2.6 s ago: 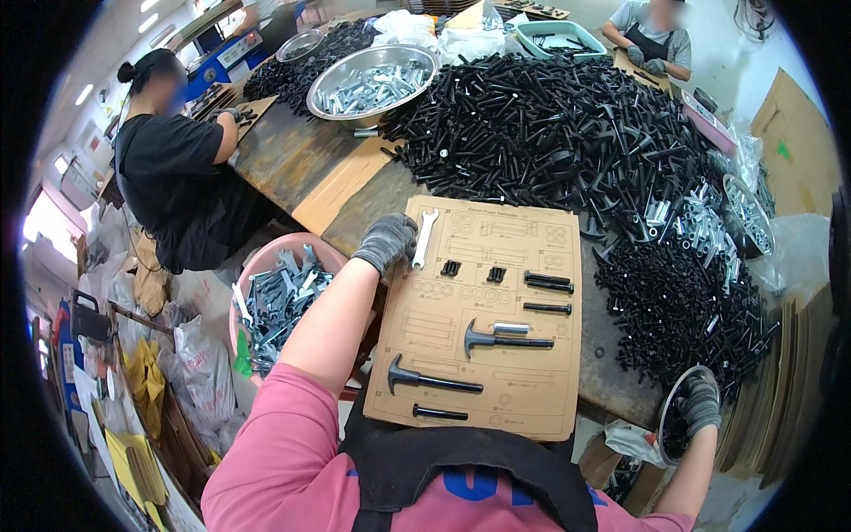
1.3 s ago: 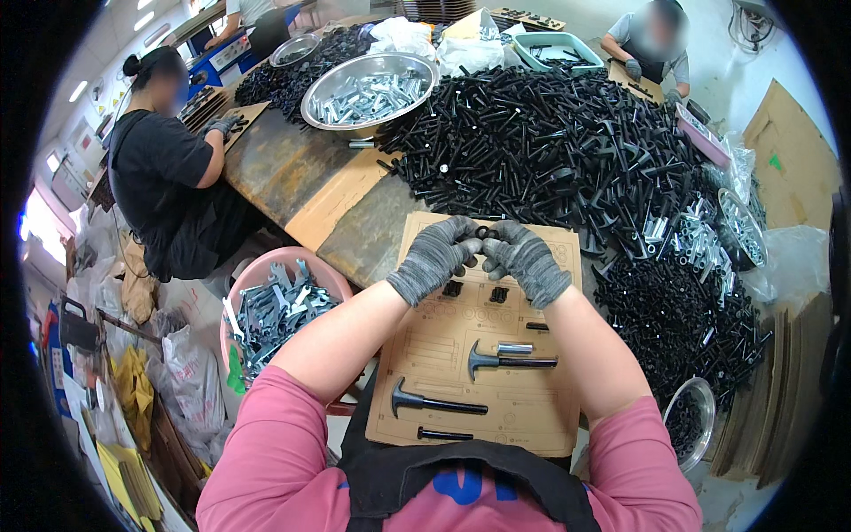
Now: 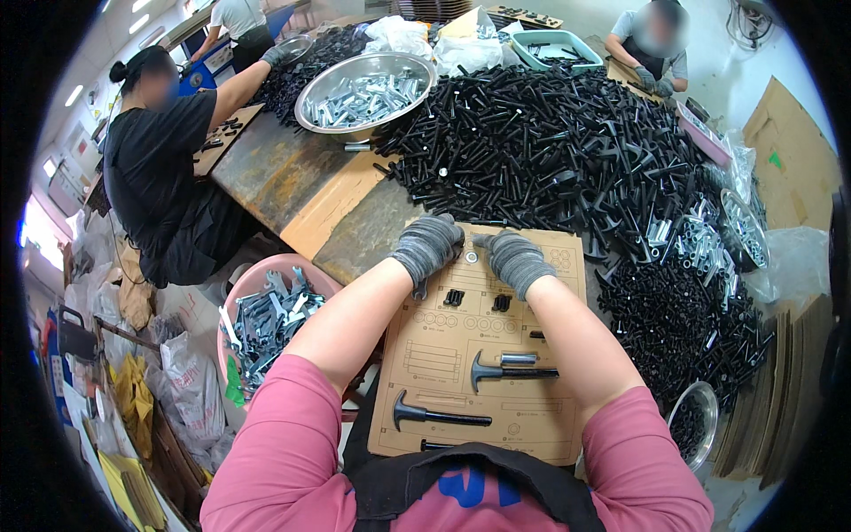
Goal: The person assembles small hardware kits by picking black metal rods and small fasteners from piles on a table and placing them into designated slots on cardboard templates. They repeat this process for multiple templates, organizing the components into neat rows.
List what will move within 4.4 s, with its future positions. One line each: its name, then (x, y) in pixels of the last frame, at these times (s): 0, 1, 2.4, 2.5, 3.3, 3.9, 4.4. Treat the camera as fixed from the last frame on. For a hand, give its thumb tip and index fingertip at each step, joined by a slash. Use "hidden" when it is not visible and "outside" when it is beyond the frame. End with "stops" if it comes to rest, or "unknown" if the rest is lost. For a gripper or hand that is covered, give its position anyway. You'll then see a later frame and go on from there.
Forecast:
left hand: (451, 250)/(457, 243) (458, 249)/(454, 242) (450, 215)/(450, 198) (451, 214)/(451, 198) (480, 226)/(494, 216) (483, 224)/(485, 214) (469, 243)/(472, 238)
right hand: (490, 255)/(482, 245) (474, 253)/(475, 246) (673, 301)/(682, 285) (656, 290)/(664, 272) (537, 210)/(535, 194) (536, 243)/(540, 239) (533, 258)/(534, 253)

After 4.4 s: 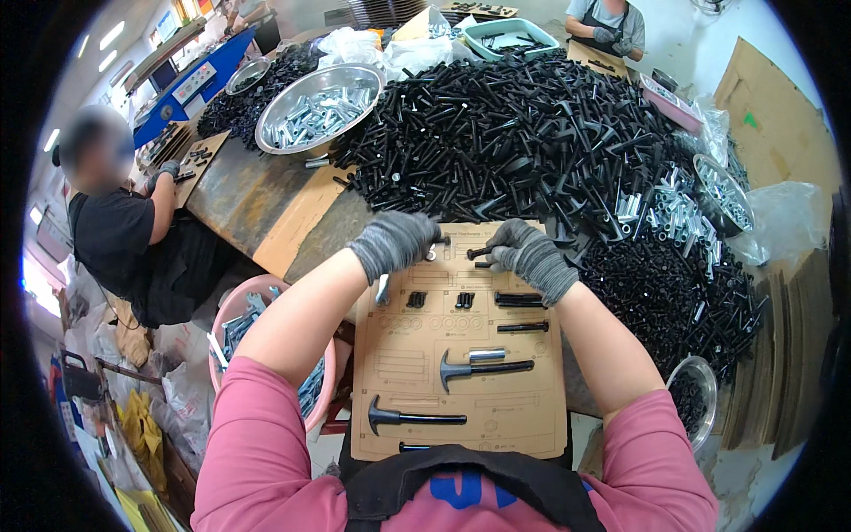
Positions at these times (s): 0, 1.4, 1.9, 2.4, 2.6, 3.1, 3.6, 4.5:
pair of black bolts: (484, 257) (473, 276) stops
pair of black bolts: (440, 241) (428, 278) stops
black hex bolt: (523, 327) (523, 327) (523, 327) (523, 327) (483, 332) (504, 338) (523, 323) (523, 323)
left hand: (427, 244)/(430, 238) (373, 306)/(371, 289) (357, 425)/(351, 407) (352, 404)/(348, 386) (423, 370)/(424, 345) (482, 331)/(479, 327) (470, 328)/(471, 316) (349, 410)/(342, 392)
right hand: (493, 250)/(493, 245) (542, 300)/(543, 280) (556, 351)/(547, 332) (536, 344)/(534, 330) (509, 336)/(512, 325) (558, 319)/(557, 309) (543, 355)/(544, 341) (560, 352)/(557, 336)

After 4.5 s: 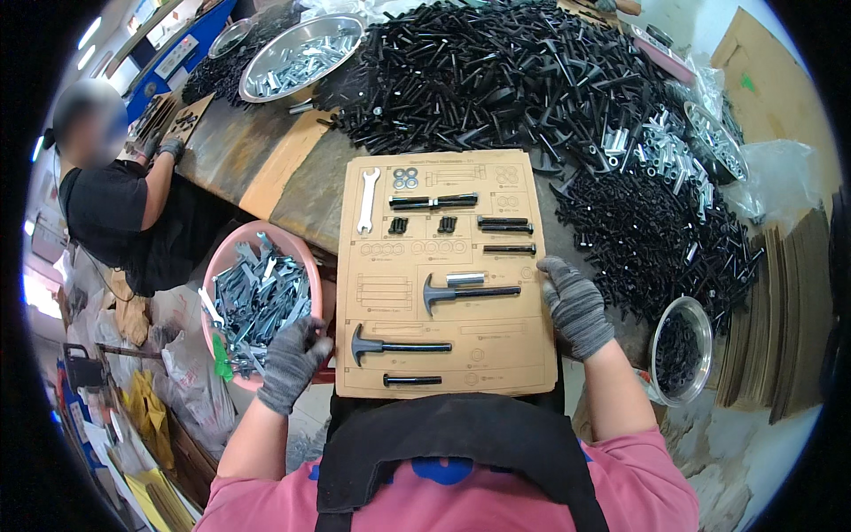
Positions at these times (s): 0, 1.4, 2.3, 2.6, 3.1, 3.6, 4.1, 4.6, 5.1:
printed cardboard template: (444, 271) (344, 269) (268, 221) (258, 196) (259, 184) (244, 184) stops
stack of printed cardboard templates: hidden (372, 263) (372, 263) (372, 263) (404, 266) (446, 266) stops
bunch of black washers: (406, 177) (326, 181) (268, 152) (261, 135) (267, 127) (256, 128) stops
pair of black bolts: (456, 201) (364, 207) (287, 171) (276, 153) (279, 145) (264, 146) stops
pair of black bolts: (411, 203) (325, 206) (260, 170) (253, 151) (258, 141) (247, 143) stops
black hex bolt: (509, 249) (407, 258) (296, 212) (280, 188) (279, 180) (261, 181) stops
left hand: (334, 345)/(327, 328) (255, 342)/(263, 336) (221, 288)/(225, 279) (208, 257)/(213, 255) (206, 244)/(202, 244) (359, 280)/(349, 241) (448, 231)/(441, 193) (451, 236)/(443, 202) (454, 236)/(447, 202)
right hand: (549, 282)/(545, 265) (460, 307)/(444, 289) (324, 264)/(315, 247) (393, 250)/(383, 227) (535, 255)/(537, 230) (521, 259)/(536, 228) (559, 201)/(566, 179) (534, 137)/(540, 119) (502, 112)/(512, 96)

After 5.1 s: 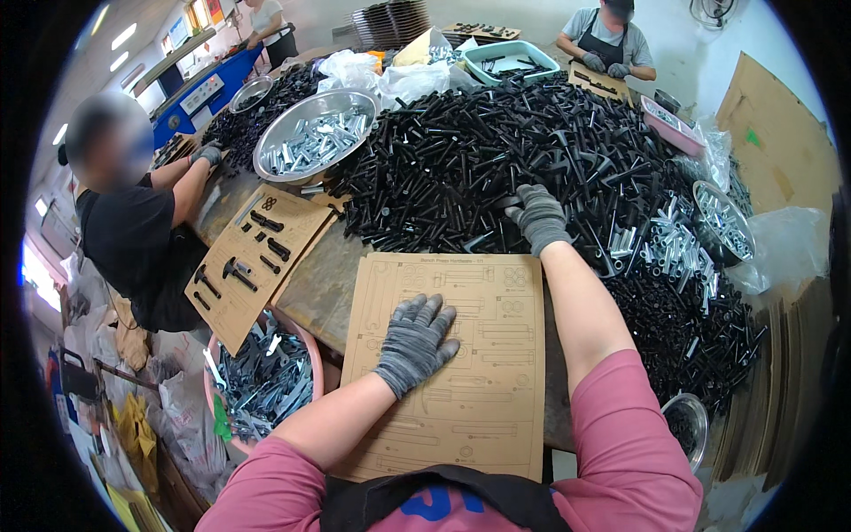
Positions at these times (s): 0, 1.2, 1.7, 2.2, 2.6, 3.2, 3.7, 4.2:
black T-handle pin: hidden (511, 222) (518, 218) (515, 315) (467, 355) (485, 392) (462, 395) (462, 395)
black T-handle pin: hidden hidden hidden hidden hidden (528, 401) (406, 413) (399, 425)
left hand: (454, 343)/(449, 310) (456, 344)/(449, 312) (458, 343)/(451, 309) (462, 347)/(462, 314) (473, 372)/(480, 357) (476, 402)/(479, 375) (374, 422)/(380, 386) (366, 446)/(369, 410)
right hand: (510, 212)/(521, 194) (504, 217)/(515, 212) (519, 223)/(526, 216) (536, 373)/(546, 360) (527, 415)/(537, 398) (517, 409)/(530, 398) (452, 433)/(452, 416) (445, 445)/(449, 428)

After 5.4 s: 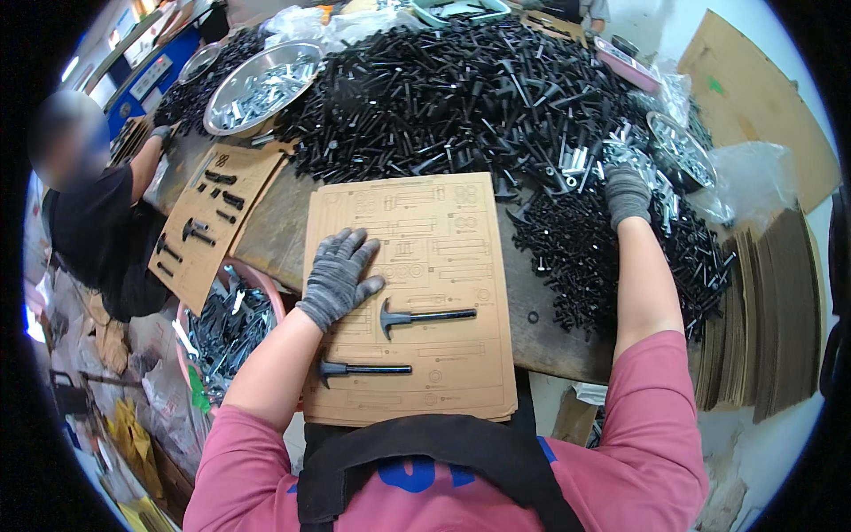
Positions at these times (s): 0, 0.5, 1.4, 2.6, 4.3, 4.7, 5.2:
silver metal sleeve: hidden (463, 274) (426, 300) stops
left hand: (380, 281)/(372, 242) (382, 278)/(373, 240) (363, 278)/(356, 242) (324, 353)/(301, 319) (364, 267)/(355, 236) (367, 267)/(359, 237) (373, 265)/(361, 226)
right hand: (611, 169)/(624, 154) (473, 262)/(477, 249) (460, 293)/(453, 286) (504, 310)/(501, 289) (674, 235)/(672, 226) (681, 234)/(680, 223) (619, 222)/(623, 210)

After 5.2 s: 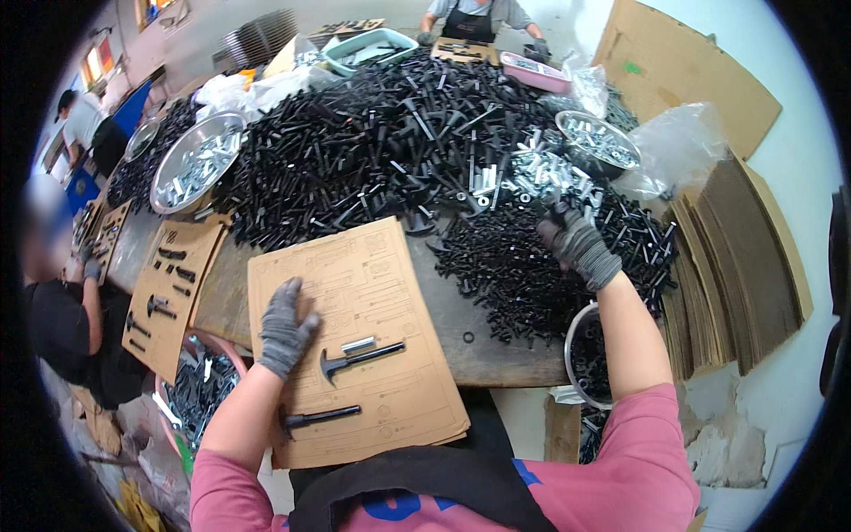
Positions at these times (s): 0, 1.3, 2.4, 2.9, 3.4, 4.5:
pair of black bolts: (557, 213) (382, 288) stops
black hex bolt: hidden (371, 261) (349, 256) (287, 348) (343, 442) (341, 442)
left hand: (314, 316)/(298, 282) (365, 273)/(367, 276) (342, 269)/(350, 270) (281, 364)/(284, 360) (330, 454)/(321, 440) (452, 301)/(458, 283)
right hand: (538, 229)/(542, 217) (407, 279)/(411, 262) (406, 314)/(404, 303) (411, 310)/(407, 291) (425, 328)/(420, 310) (497, 331)/(502, 325)

